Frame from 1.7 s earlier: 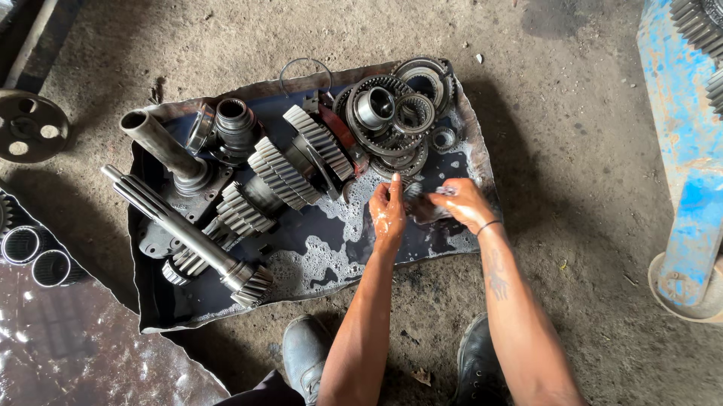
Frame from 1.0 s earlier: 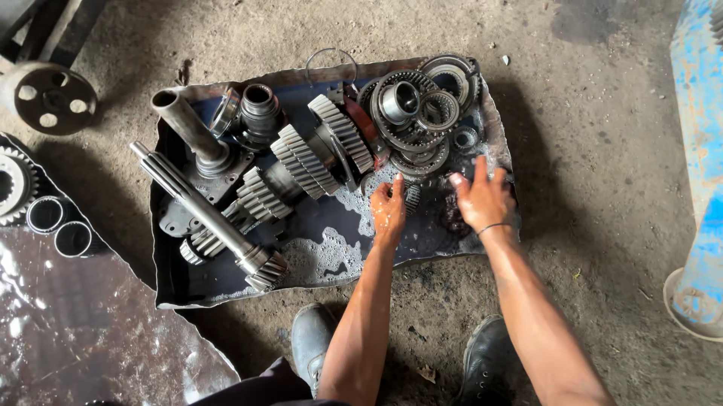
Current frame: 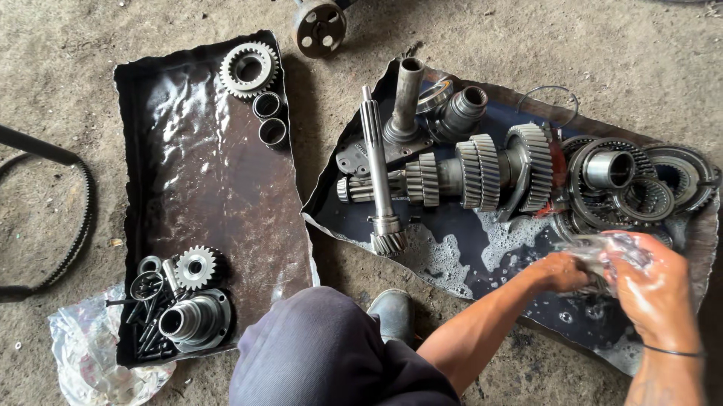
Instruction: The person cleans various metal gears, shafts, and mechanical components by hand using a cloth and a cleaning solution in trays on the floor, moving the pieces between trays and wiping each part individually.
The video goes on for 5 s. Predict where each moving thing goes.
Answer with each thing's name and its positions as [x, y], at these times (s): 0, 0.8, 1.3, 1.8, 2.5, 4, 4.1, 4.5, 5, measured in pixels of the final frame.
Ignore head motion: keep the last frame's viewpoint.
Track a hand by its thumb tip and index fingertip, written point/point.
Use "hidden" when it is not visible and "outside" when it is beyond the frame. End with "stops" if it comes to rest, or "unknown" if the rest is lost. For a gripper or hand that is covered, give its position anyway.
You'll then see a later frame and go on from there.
wet pinkish cleaning cloth: [608, 255] [628, 327] stops
needle roller bearing cage: [592, 280] [603, 271] [697, 267] [707, 252] [709, 262] [619, 232] [614, 225] [609, 223] [363, 149]
left hand: [592, 278]/[588, 274] [644, 269]/[628, 266] outside outside [720, 272]/outside [645, 235]/[665, 212] [629, 227]/[650, 204] [602, 217]/[608, 202] [366, 151]/[361, 141]
right hand: [610, 249]/[608, 241] [646, 287]/[634, 271] outside outside outside [649, 255]/[660, 240] [642, 249]/[651, 234] [636, 230]/[633, 215] [595, 191]/[596, 184]

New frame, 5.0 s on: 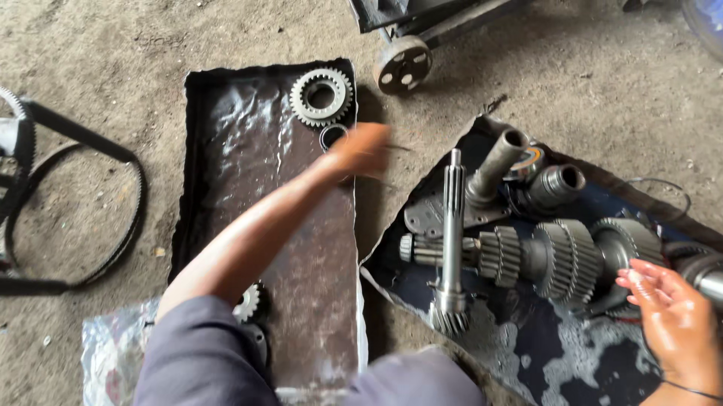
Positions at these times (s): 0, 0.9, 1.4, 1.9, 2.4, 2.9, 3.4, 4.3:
wet pinkish cleaning cloth: outside outside outside outside outside outside outside [628, 388]
needle roller bearing cage: [386, 165] [294, 75] [293, 75] [290, 81] [290, 81] [290, 81] [290, 81] hidden
flanged steel sleeve: [709, 282] [709, 282] [709, 282] [709, 282] [709, 282] [684, 310] [715, 338] [596, 365]
left hand: [389, 169]/[386, 157] [284, 83]/[279, 84] [280, 79]/[267, 76] [286, 84]/[284, 87] [666, 91]/[660, 86] [654, 322]/[664, 318] [721, 346]/[700, 332] [579, 338]/[588, 352]
right hand: [631, 272]/[632, 263] [532, 234]/[550, 229] [531, 230]/[548, 226] [536, 223]/[552, 218] [593, 279]/[618, 277] outside outside [635, 391]/[639, 378]

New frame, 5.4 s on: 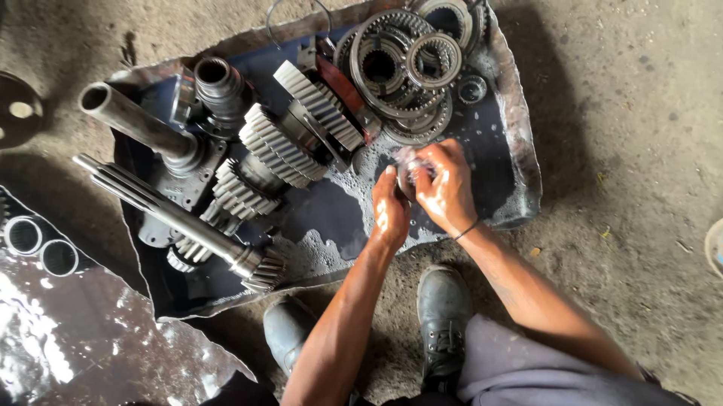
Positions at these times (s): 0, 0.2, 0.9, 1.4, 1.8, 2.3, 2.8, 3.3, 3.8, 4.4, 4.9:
wet pinkish cleaning cloth: [416, 167] [425, 157] [434, 174] [419, 179] [425, 197] [456, 164] [429, 165] [382, 201] [450, 166] [408, 184] [410, 178]
flanged steel sleeve: [406, 182] [405, 175] [399, 177] [406, 172] [416, 170] [394, 169] [397, 178] [395, 172] [393, 184] [399, 184] [405, 174]
left hand: [387, 167]/[405, 166] [384, 168]/[399, 168] [370, 169]/[390, 167] [388, 161]/[390, 163] [407, 163]/[403, 178] [364, 160]/[386, 154] [372, 161]/[398, 159] [373, 160]/[388, 154] [369, 164]/[390, 160] [380, 159]/[401, 162] [396, 158]/[402, 158]
right hand: [418, 168]/[418, 160] [421, 158]/[429, 161] [432, 182]/[427, 159] [425, 171]/[427, 155] [421, 184]/[420, 194] [461, 169]/[471, 164] [436, 166]/[444, 136] [413, 209]/[393, 203] [466, 164]/[461, 152] [424, 198]/[419, 178] [425, 188]/[415, 188]

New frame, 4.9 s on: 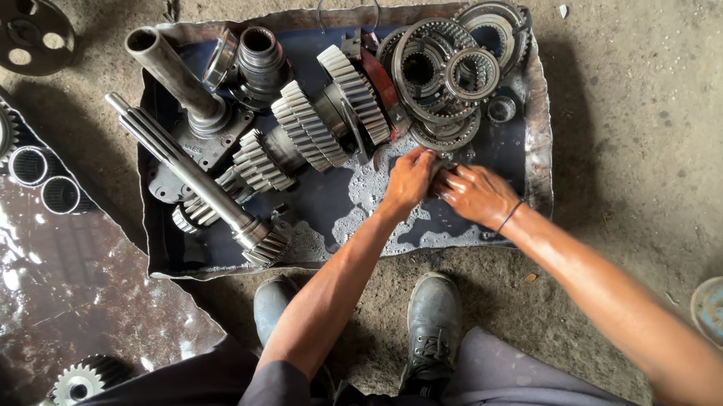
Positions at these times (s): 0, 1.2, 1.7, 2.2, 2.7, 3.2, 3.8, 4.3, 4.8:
wet pinkish cleaning cloth: [441, 175] [432, 205] [450, 184] [445, 200] [451, 201] [456, 203] [480, 176] [461, 181] [445, 170]
flanged steel sleeve: [433, 173] [438, 173] [437, 176] [454, 174] [442, 174] [422, 170] [423, 170] [425, 174] [434, 185]
left hand: [428, 155]/[431, 157] [446, 154]/[419, 118] [439, 134]/[438, 153] [458, 150]/[450, 127] [452, 141]/[429, 143] [417, 139]/[426, 139] [400, 143]/[419, 145] [407, 151]/[425, 154] [419, 163]/[433, 168]
right hand: [449, 190]/[438, 188] [441, 195]/[440, 189] [448, 200]/[440, 194] [455, 197]/[449, 191] [448, 203]/[436, 195] [478, 205]/[468, 187] [486, 167]/[494, 150] [465, 186]/[461, 157] [451, 172]/[452, 164]

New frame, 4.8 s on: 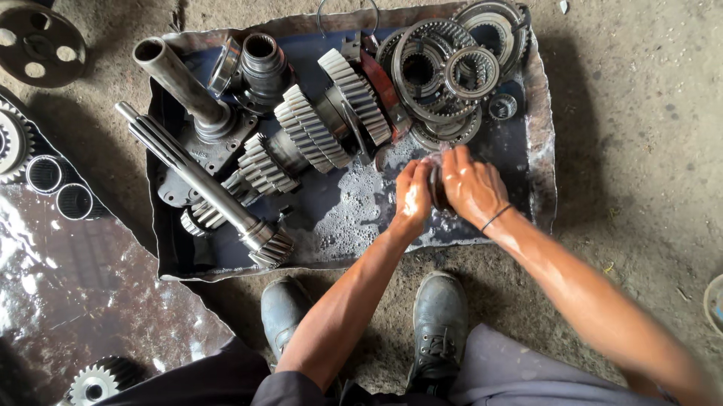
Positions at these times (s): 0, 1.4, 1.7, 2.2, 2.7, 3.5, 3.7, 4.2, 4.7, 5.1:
wet pinkish cleaning cloth: [447, 169] [471, 181] [468, 167] [461, 170] [466, 179] [475, 192] [474, 199] [472, 216] [493, 173] [481, 181]
flanged steel sleeve: [436, 185] [437, 165] [445, 168] [455, 180] [473, 173] [461, 188] [473, 181] [479, 177] [423, 174] [428, 177]
left hand: [421, 163]/[436, 168] [423, 157]/[424, 157] [451, 167]/[442, 184] [452, 141]/[451, 159] [477, 166]/[478, 146] [462, 156]/[460, 167] [471, 160]/[464, 153] [473, 180]/[483, 160] [394, 149]/[428, 149] [408, 155]/[430, 154]
right hand: [453, 171]/[454, 164] [469, 196]/[473, 165] [466, 182]/[463, 153] [471, 166]/[472, 156] [453, 186]/[449, 173] [474, 185]/[478, 175] [462, 187]/[465, 172] [469, 191]/[456, 199] [482, 186]/[497, 150] [490, 184]/[493, 156]

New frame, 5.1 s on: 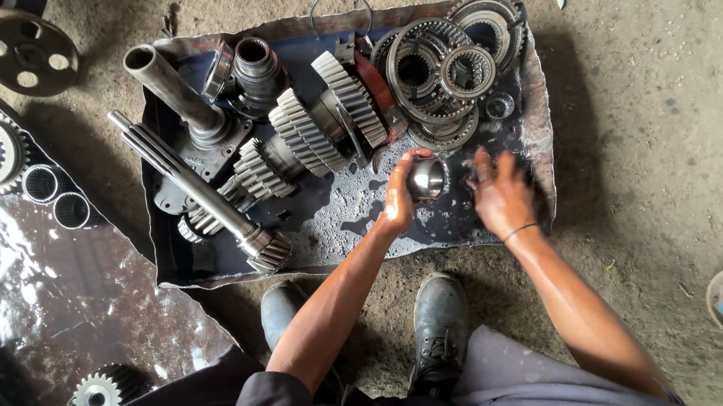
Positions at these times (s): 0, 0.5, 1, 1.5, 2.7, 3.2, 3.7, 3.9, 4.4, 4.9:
wet pinkish cleaning cloth: [479, 180] [436, 174] [454, 162] [461, 156] [455, 174] [475, 193] [471, 174] [470, 201] [470, 183] [447, 184]
flanged steel sleeve: [426, 177] [425, 191] [454, 194] [449, 191] [447, 190] [464, 177] [465, 179] [466, 179] hidden hidden
left hand: [405, 155]/[427, 154] [413, 163]/[434, 165] [441, 161]/[440, 164] [436, 163]/[451, 181] [443, 182]/[438, 174] [456, 192]/[456, 195] [456, 174]/[460, 192] [453, 186]/[454, 200] [446, 173]/[453, 195] [425, 162]/[456, 192]
right hand: [489, 183]/[491, 154] [443, 196]/[447, 177] [469, 157]/[456, 160] [470, 156]/[464, 164] [456, 174]/[459, 173] [471, 159]/[463, 162] [479, 171]/[476, 174] [470, 162]/[466, 167] [463, 172]/[470, 176] [449, 189]/[457, 186]

